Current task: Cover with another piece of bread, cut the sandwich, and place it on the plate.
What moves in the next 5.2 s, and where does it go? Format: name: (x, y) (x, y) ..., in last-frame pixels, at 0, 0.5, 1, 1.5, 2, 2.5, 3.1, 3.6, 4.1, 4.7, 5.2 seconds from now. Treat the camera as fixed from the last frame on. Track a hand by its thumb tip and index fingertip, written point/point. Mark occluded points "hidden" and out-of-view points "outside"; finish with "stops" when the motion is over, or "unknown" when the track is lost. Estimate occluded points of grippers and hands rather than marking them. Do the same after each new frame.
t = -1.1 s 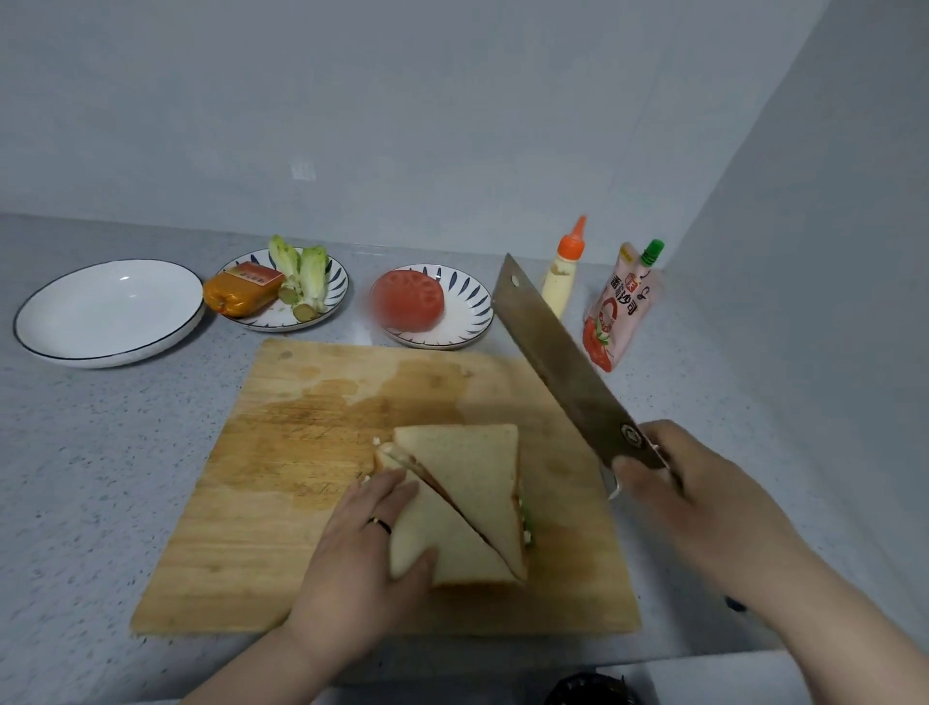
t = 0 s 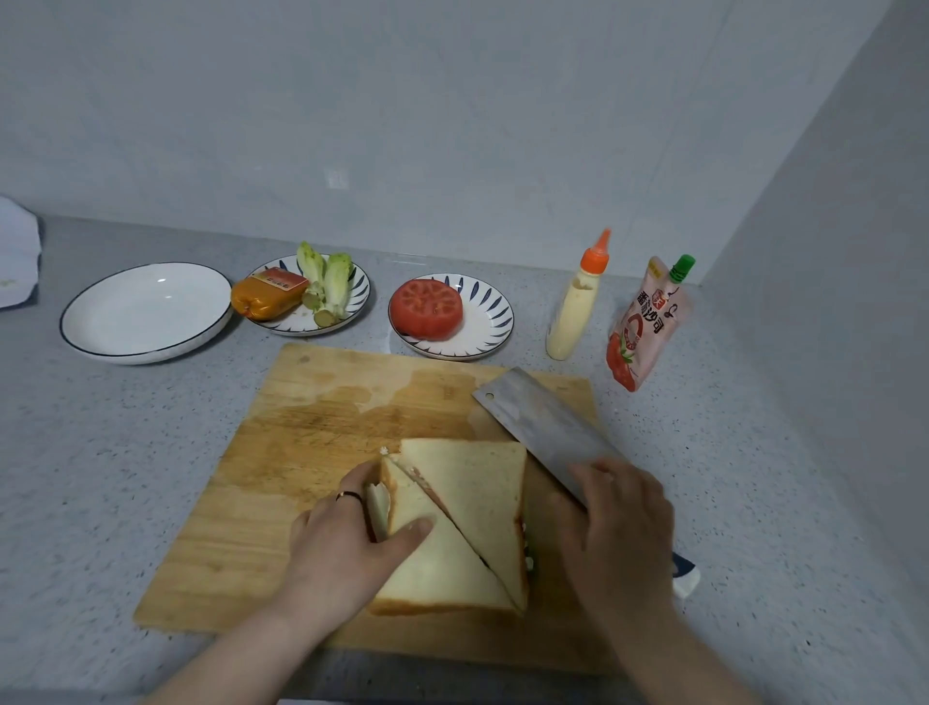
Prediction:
triangular sandwich half: (428, 560) (418, 554) (415, 550) (357, 503) (121, 361) (117, 308) (135, 320) (133, 302) stops
left hand: (430, 505)/(370, 439) (434, 518)/(368, 434) (436, 561)/(410, 487) (367, 519)/(347, 442) (56, 350)/(142, 325) (115, 285)/(146, 275) (142, 289)/(146, 249) (121, 269)/(119, 273) (396, 420)/(404, 420) (483, 481)/(472, 457) (474, 507)/(457, 461)
right hand: (552, 489)/(567, 486) (388, 630)/(436, 536) (395, 646)/(446, 534) (348, 539)/(393, 416) (136, 370)/(212, 328) (92, 302)/(171, 297) (95, 304)/(155, 297) (251, 307)/(248, 307) (496, 432)/(508, 429) (465, 493)/(493, 488) (449, 511)/(494, 484)

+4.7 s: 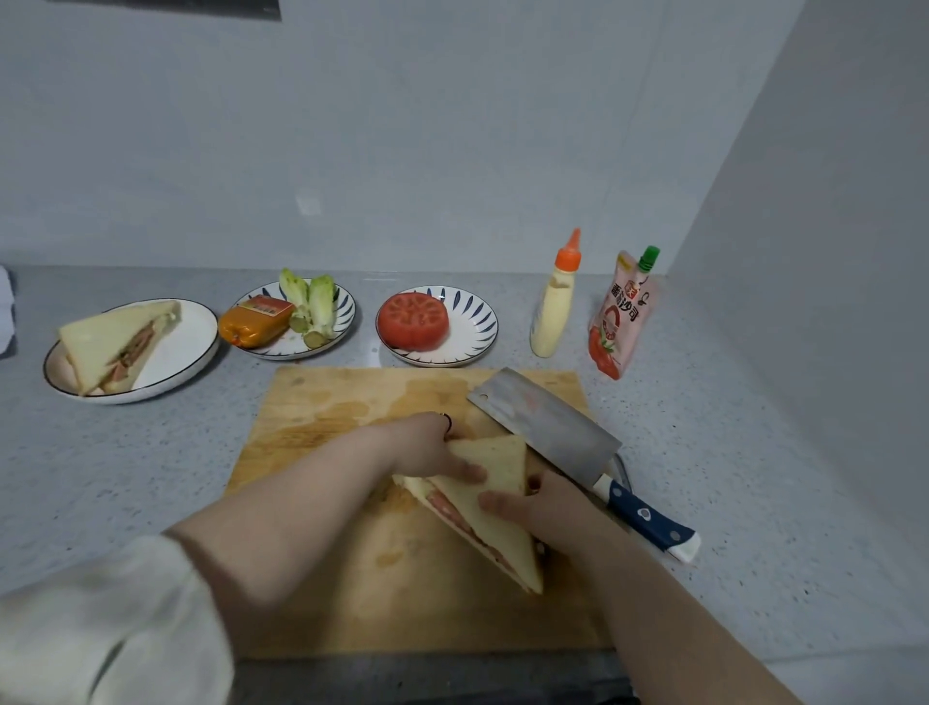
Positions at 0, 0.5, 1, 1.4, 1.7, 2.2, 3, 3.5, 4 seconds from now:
triangular sandwich half: (486, 499) (484, 505) (471, 493) (362, 440) (184, 388) (132, 344) (128, 334) (136, 325) (140, 325)
left hand: (488, 475)/(474, 455) (482, 500)/(460, 461) (471, 485)/(453, 464) (344, 429)/(360, 438) (162, 384)/(199, 403) (128, 329)/(139, 346) (107, 333)/(105, 355) (163, 373)/(110, 297) (167, 365)/(122, 297)
right hand: (473, 487)/(498, 481) (460, 505)/(497, 478) (456, 493)/(490, 450) (373, 406)/(388, 408) (254, 279)/(263, 333) (159, 300)/(218, 287) (151, 305)/(214, 280) (159, 302)/(219, 280) (185, 304)/(210, 300)

